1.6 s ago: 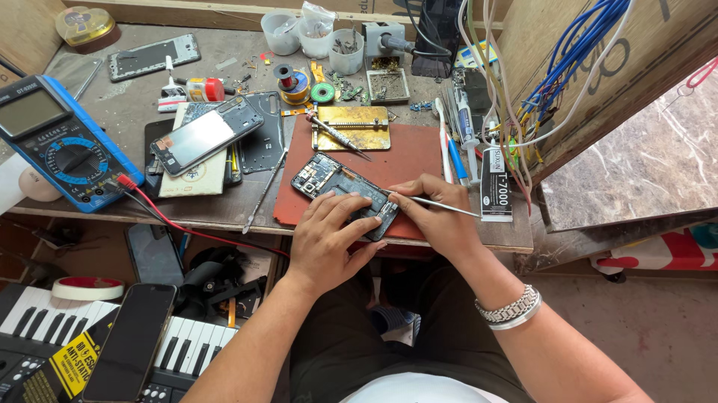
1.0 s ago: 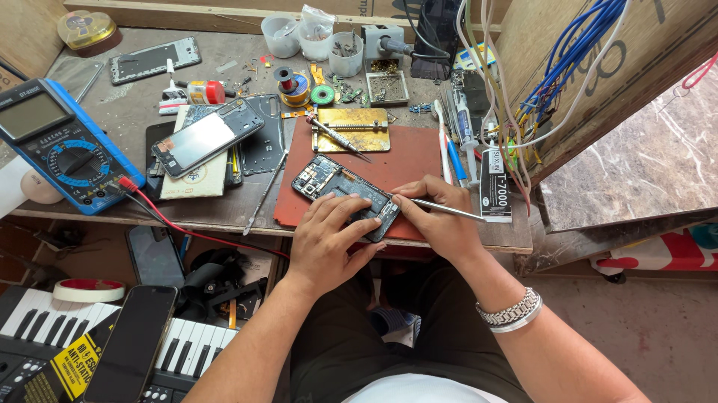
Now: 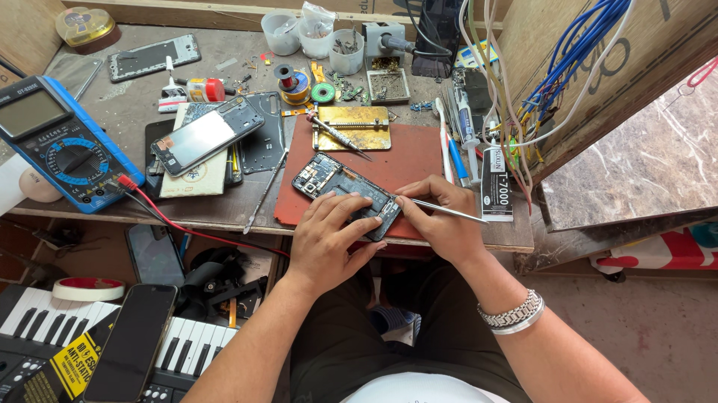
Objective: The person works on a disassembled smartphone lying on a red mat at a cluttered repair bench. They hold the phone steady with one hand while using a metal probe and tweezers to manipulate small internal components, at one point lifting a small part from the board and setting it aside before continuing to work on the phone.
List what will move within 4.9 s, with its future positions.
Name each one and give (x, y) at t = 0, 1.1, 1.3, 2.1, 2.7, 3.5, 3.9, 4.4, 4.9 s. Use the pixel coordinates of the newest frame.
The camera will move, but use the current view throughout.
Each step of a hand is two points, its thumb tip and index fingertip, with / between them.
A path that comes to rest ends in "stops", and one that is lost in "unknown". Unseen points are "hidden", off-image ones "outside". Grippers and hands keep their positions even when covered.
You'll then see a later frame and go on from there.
silver metal tweezers: (440, 208) (438, 216) (437, 215) (432, 207) (428, 202) (446, 191) (435, 198) (436, 196) (446, 208)
right hand: (401, 199)/(405, 196) (401, 203)/(406, 201) (401, 202)/(406, 200) (396, 199)/(399, 196) (390, 196)/(396, 196) (401, 186)/(407, 180) (393, 196)/(401, 189) (397, 194)/(399, 191) (397, 219)/(404, 214)

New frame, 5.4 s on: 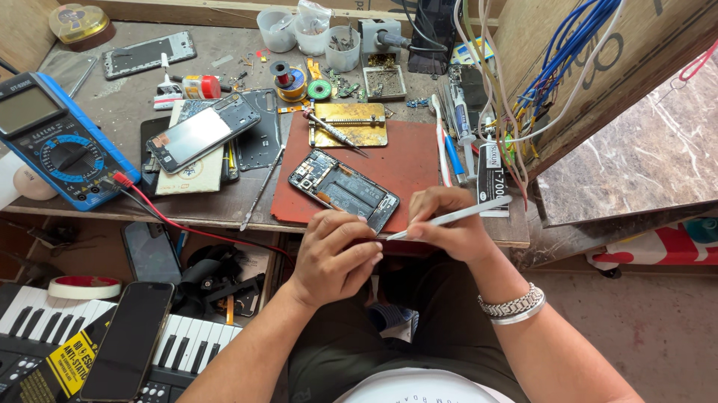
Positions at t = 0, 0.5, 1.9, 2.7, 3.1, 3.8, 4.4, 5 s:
silver metal tweezers: (449, 218) (446, 228) (446, 228) (446, 235) stops
left hand: (379, 255)/(375, 248) (392, 260)/(382, 242) (376, 240)/(371, 227) stops
right hand: (411, 232)/(421, 227) (404, 245)/(415, 240) (407, 221)/(414, 221) (405, 223)/(417, 226) (406, 217)/(414, 221) stops

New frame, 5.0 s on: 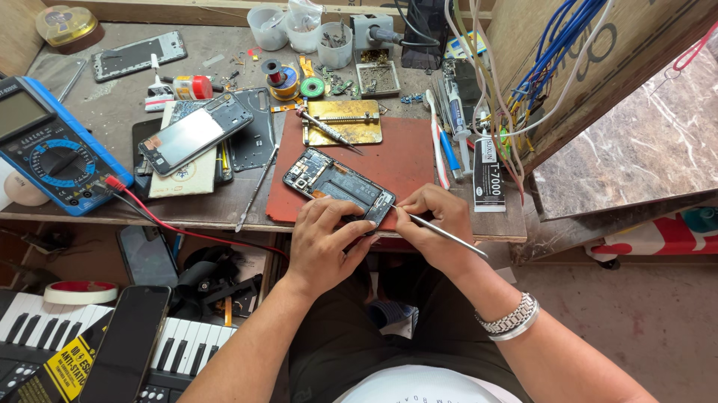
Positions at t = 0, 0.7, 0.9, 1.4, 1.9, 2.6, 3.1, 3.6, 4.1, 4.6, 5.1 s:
silver metal tweezers: (440, 231) (439, 231) (438, 233) (439, 230) (439, 233) (437, 236) (436, 235) (440, 234) (439, 231) (442, 225) (439, 206)
right hand: (400, 211)/(412, 214) (398, 214)/(408, 217) (398, 210)/(411, 213) (398, 212)/(409, 216) (396, 216)/(411, 220) (396, 216)/(409, 220) (398, 212)/(411, 214) (398, 212)/(411, 215) (399, 211)/(412, 214) (400, 205)/(413, 208) (397, 196)/(401, 196)

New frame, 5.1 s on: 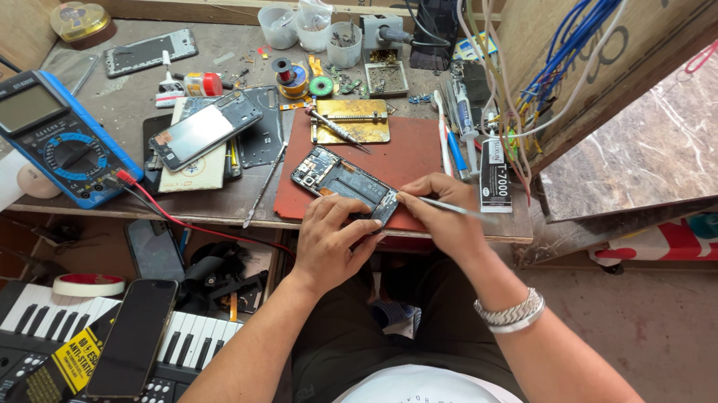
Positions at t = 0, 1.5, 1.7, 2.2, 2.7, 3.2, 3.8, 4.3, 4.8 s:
silver metal tweezers: (444, 206) (449, 172) (453, 181) (445, 178) (447, 182) (453, 184) (446, 200) (454, 199) (455, 200)
left hand: (377, 236)/(376, 225) (377, 235)/(375, 223) (379, 234)/(373, 219) (365, 183)/(365, 176) (364, 181)/(361, 178) (360, 186)/(354, 180) (370, 233)/(368, 211) (368, 235)/(368, 220) (373, 236)/(379, 219)
right hand: (403, 196)/(406, 195) (395, 158)/(403, 153) (409, 153)/(412, 146) (393, 141)/(399, 146) (397, 134)/(400, 146) (409, 133)/(405, 145) (407, 182)/(408, 178) (419, 195)/(413, 190) (411, 195)/(414, 189)

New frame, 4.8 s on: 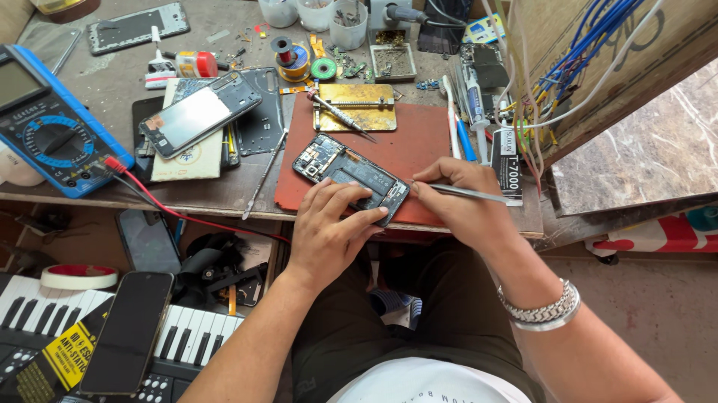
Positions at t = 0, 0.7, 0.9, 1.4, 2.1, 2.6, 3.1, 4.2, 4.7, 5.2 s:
silver metal tweezers: (460, 191) (431, 161) (434, 161) (425, 156) (426, 156) (410, 153) (397, 139) (409, 145) (452, 218) (481, 208)
left hand: (375, 228)/(382, 210) (374, 226)/(383, 211) (374, 226)/(383, 211) (374, 227)/(381, 210) (374, 227)/(381, 210) (375, 227)/(381, 211) (376, 226)/(381, 210) (373, 226)/(380, 209) (381, 231)/(376, 205) (383, 248)/(373, 246)
right hand: (415, 186)/(417, 180) (396, 171)/(397, 168) (399, 172)/(402, 168) (389, 167)/(392, 164) (388, 166)/(388, 163) (376, 159)/(377, 154) (362, 148)/(364, 145) (360, 142)/(360, 137) (406, 218)/(412, 210) (426, 210)/(433, 201)

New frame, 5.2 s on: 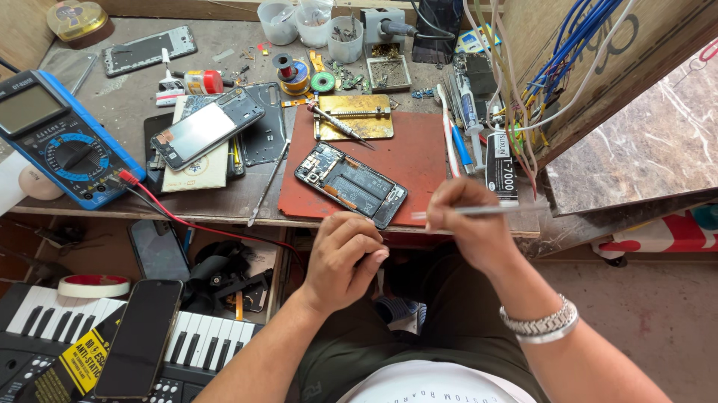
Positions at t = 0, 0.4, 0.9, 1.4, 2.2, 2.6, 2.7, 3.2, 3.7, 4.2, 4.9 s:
silver metal tweezers: (480, 210) (460, 206) (452, 211) (448, 205) (433, 189) (441, 188) (441, 189) (439, 189) (431, 191) (429, 182) (441, 175)
left hand: (385, 252)/(376, 251) (381, 235)/(376, 219) (382, 235)/(381, 222) stops
right hand: (427, 215)/(433, 206) (424, 195)/(425, 187) (416, 197)/(416, 194) (413, 194)/(411, 187) (395, 183)/(394, 177) (400, 182)/(401, 179) (401, 184)/(401, 178) (398, 184)/(398, 176) (394, 184)/(395, 176) (392, 180)/(392, 173) (399, 171)/(400, 163)

